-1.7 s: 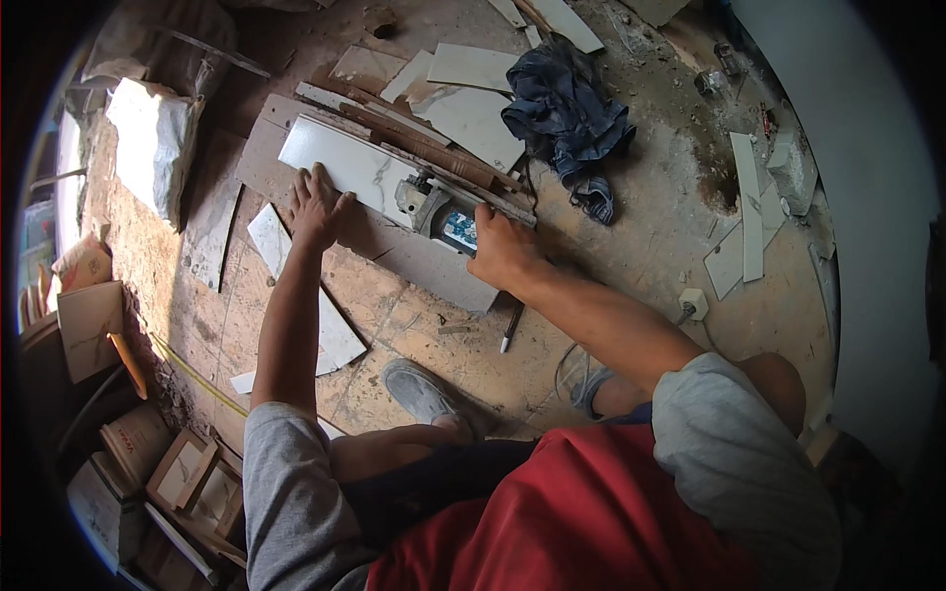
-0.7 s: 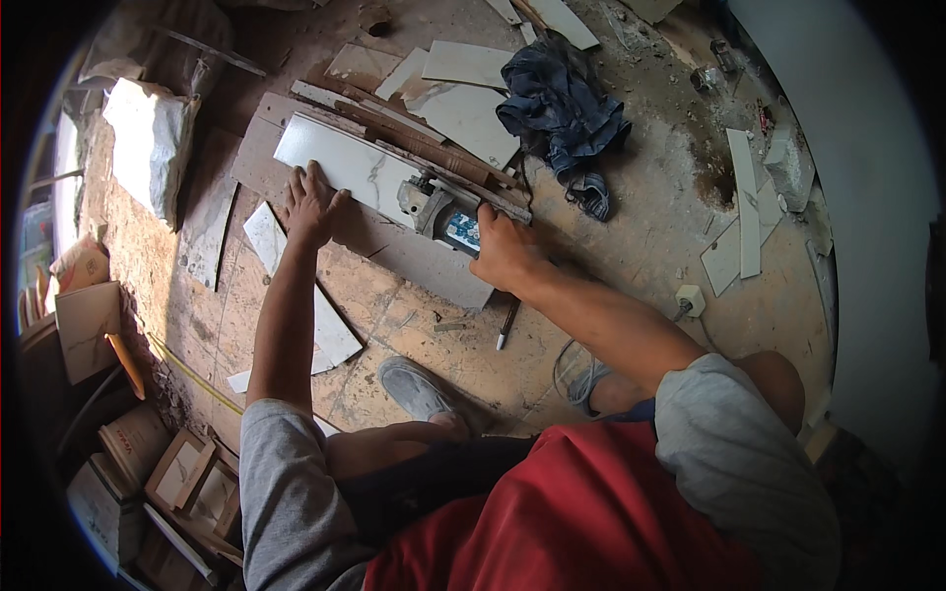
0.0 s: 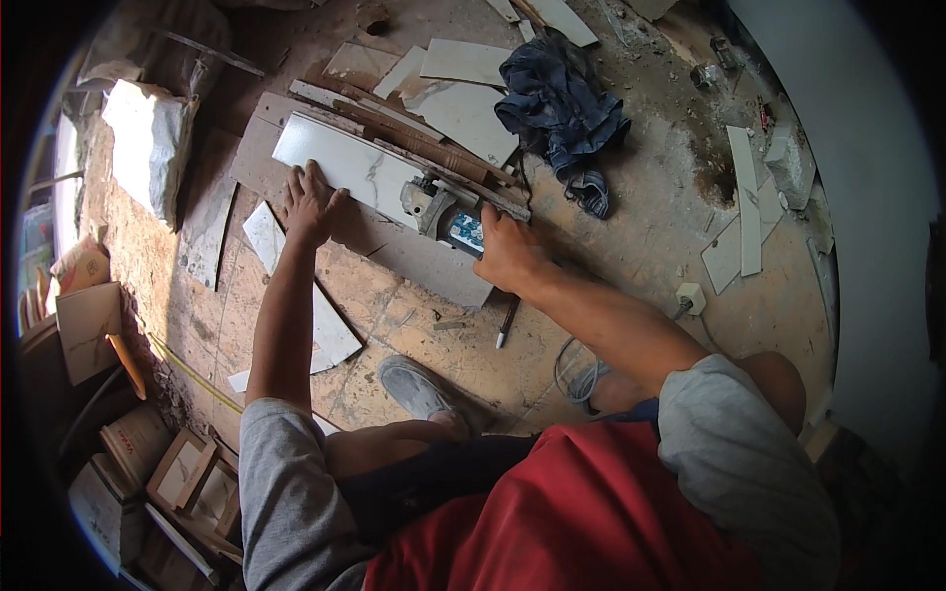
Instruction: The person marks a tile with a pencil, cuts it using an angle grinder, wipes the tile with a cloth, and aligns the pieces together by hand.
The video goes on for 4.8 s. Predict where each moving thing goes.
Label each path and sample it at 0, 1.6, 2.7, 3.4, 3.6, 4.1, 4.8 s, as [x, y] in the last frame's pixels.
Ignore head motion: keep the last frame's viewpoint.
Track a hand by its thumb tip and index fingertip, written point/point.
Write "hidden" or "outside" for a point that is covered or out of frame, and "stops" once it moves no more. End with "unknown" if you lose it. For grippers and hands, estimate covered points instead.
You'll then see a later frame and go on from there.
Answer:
blue angle grinder: [457, 223] [472, 233] [480, 239] [506, 247] [517, 224] [335, 141] [288, 139]
white marble tile plank: hidden hidden hidden [372, 177] [374, 174] [363, 185] [303, 166]
right hand: [489, 255]/[495, 220] [502, 266]/[507, 231] [508, 272]/[517, 236] [525, 282]/[536, 244] [527, 266]/[544, 221] [358, 178]/[374, 130] [311, 163]/[319, 130]

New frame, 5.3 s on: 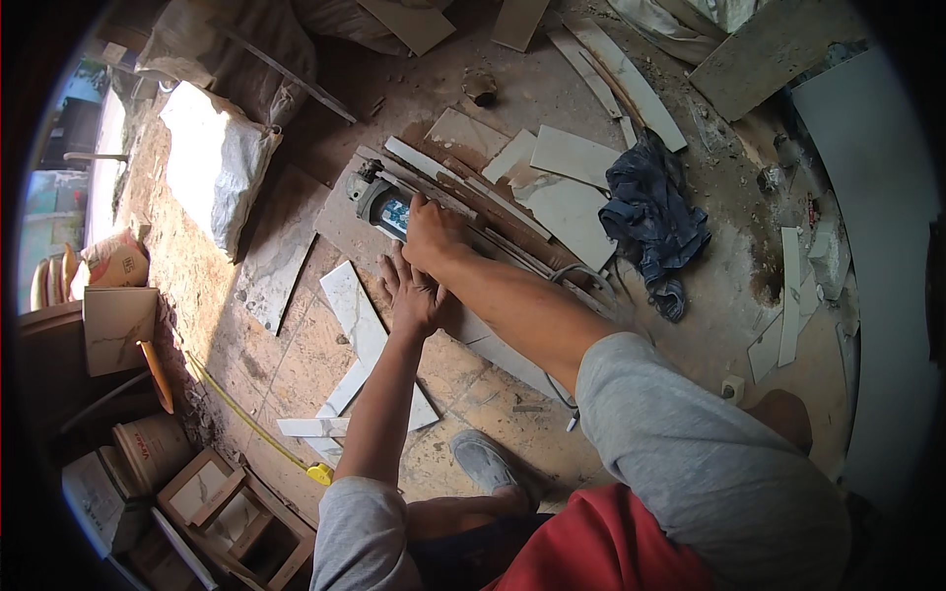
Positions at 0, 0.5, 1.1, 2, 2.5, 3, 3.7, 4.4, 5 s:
blue angle grinder: [390, 210] [390, 209] [391, 210] [396, 214] [403, 216] [408, 218] [414, 222] [419, 225] [423, 228]
right hand: [410, 244]/[424, 205] [415, 243]/[425, 204] [415, 244]/[426, 205] [422, 249]/[432, 211] [426, 254]/[437, 215] [433, 253]/[442, 216] [439, 256]/[449, 221] [447, 265]/[455, 226] [445, 272]/[460, 229]

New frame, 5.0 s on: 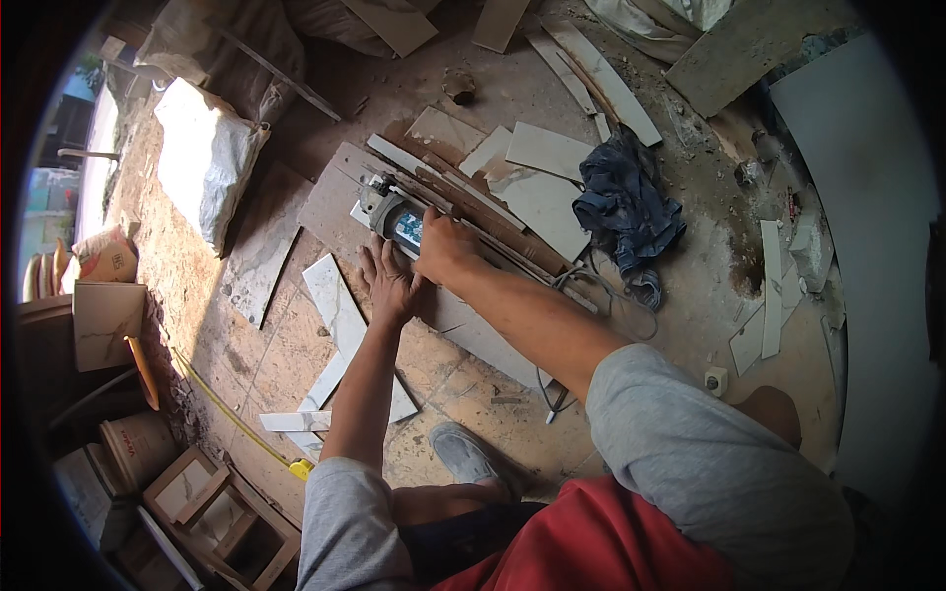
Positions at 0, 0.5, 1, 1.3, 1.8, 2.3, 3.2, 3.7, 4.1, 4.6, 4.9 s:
blue angle grinder: [402, 220] [414, 229] [427, 238] [440, 247] [497, 244] [598, 240] [635, 241] [620, 233] [603, 236] [607, 239] [593, 233]
white marble tile plank: [362, 213] [374, 211] [379, 213] [402, 226] [441, 248] [451, 249] [448, 250] [443, 246] [412, 269] [418, 273] [352, 279]
thin tile offcut sliver: hidden hidden hidden hidden hidden [480, 227] [474, 209] [482, 205] stops
right hand: [422, 262]/[438, 222] [433, 270]/[450, 230] [450, 274]/[463, 241] [466, 284]/[476, 250] [506, 289]/[527, 253] [585, 277]/[614, 246] [619, 282]/[646, 255] [606, 268]/[629, 244] [586, 273]/[615, 245] [591, 281]/[613, 250] [576, 276]/[600, 245]

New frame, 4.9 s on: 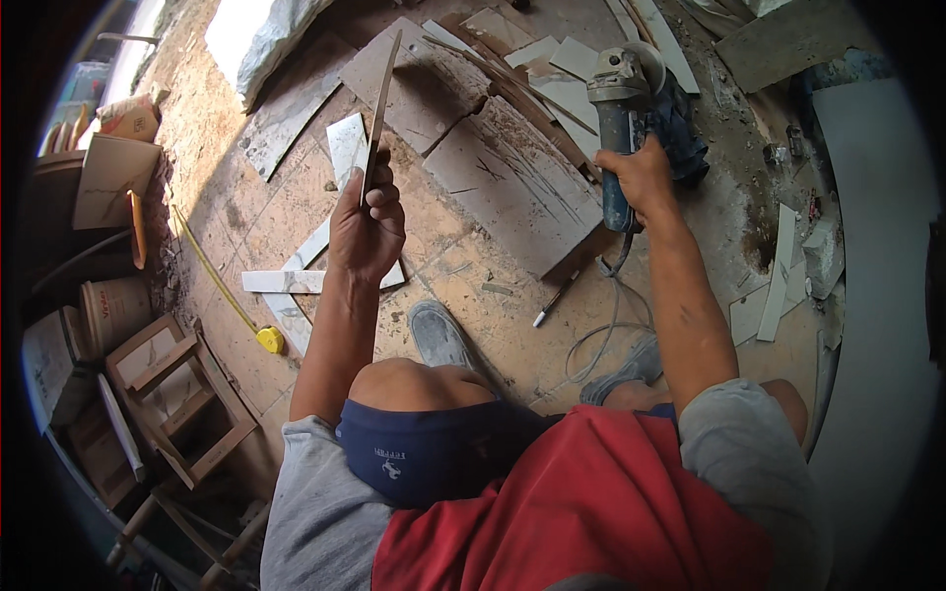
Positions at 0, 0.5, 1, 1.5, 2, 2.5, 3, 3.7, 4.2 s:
blue angle grinder: [621, 126] [611, 126] [614, 127] [616, 125] [619, 136] [606, 132] [574, 139] [719, 131] [725, 188]
white marble tile plank: [381, 111] [387, 98] [403, 93] [411, 91] [464, 133] [457, 136] [454, 133] stops
left hand: [356, 170]/[384, 158] [361, 133]/[387, 123] [379, 127]/[405, 122] [384, 126]/[409, 125] [492, 204]/[496, 199] [499, 196]/[490, 188] [563, 158]/[564, 133] [711, 235]/[704, 213] [521, 195]/[457, 178]
right hand: [599, 156]/[625, 144] [595, 155]/[617, 141] [594, 154]/[616, 141] [593, 159]/[616, 146] [598, 165]/[619, 148] [590, 166]/[608, 146] [548, 177]/[568, 155] [710, 152]/[697, 129] [706, 205]/[730, 205]

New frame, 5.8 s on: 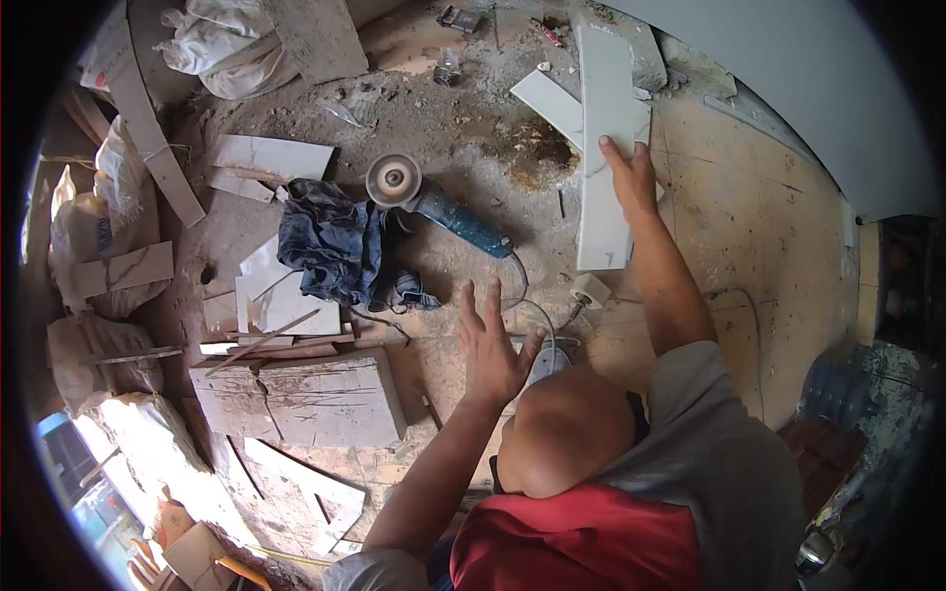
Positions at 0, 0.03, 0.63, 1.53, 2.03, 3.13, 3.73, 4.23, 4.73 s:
white marble tile plank: [608, 145] [612, 140] [585, 128] [581, 128] [588, 134] [584, 132] [565, 121] [566, 121] [582, 134]
left hand: [544, 332]/[492, 281] [536, 337]/[485, 289] [478, 367]/[441, 327] [471, 373]/[426, 337] [465, 379]/[422, 342] [460, 388]/[423, 350] [463, 384]/[423, 351] [467, 388]/[427, 355] [470, 391]/[430, 359]
right hand: [602, 140]/[617, 144] [603, 138]/[622, 139] [588, 141]/[612, 124] [603, 167]/[622, 123] [619, 188]/[637, 138] [599, 162]/[619, 116] [532, 99]/[555, 59] [537, 97]/[555, 59] [562, 122]/[573, 75]

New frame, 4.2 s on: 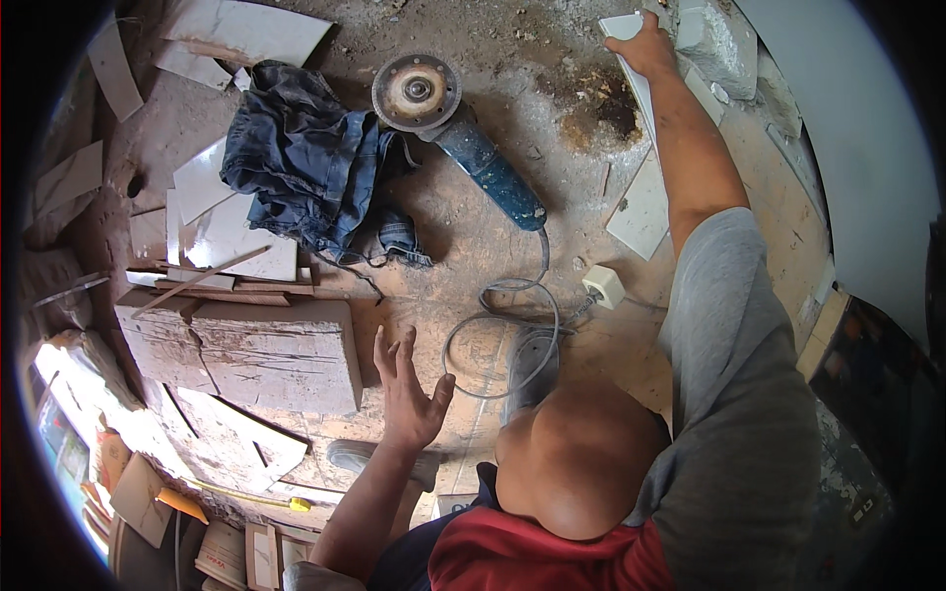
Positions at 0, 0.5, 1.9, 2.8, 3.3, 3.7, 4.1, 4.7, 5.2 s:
white marble tile plank: [641, 87] [654, 109] hidden [672, 147] [672, 147] [664, 113] [649, 102] [594, 103] [594, 103]
marble tile piece with angled end: [646, 194] [646, 194] [646, 194] [646, 194] [646, 194] [646, 194] [646, 194] [672, 163] [679, 164]
left hand: [452, 376]/[408, 329] [455, 381]/[410, 334] [426, 565]/[418, 547] [312, 502]/[314, 486] [162, 416]/[153, 390] [203, 482]/[195, 452] [206, 475]/[196, 445] [212, 478]/[198, 443] [230, 484]/[213, 453]
right hand: [610, 42]/[648, 13] [628, 81]/[662, 40] [285, 33]/outside [319, 133]/[276, 99] [679, 273]/[699, 256] [655, 183]/[694, 145] [635, 177]/[677, 139] [629, 164]/[681, 176] [652, 176]/[689, 175]

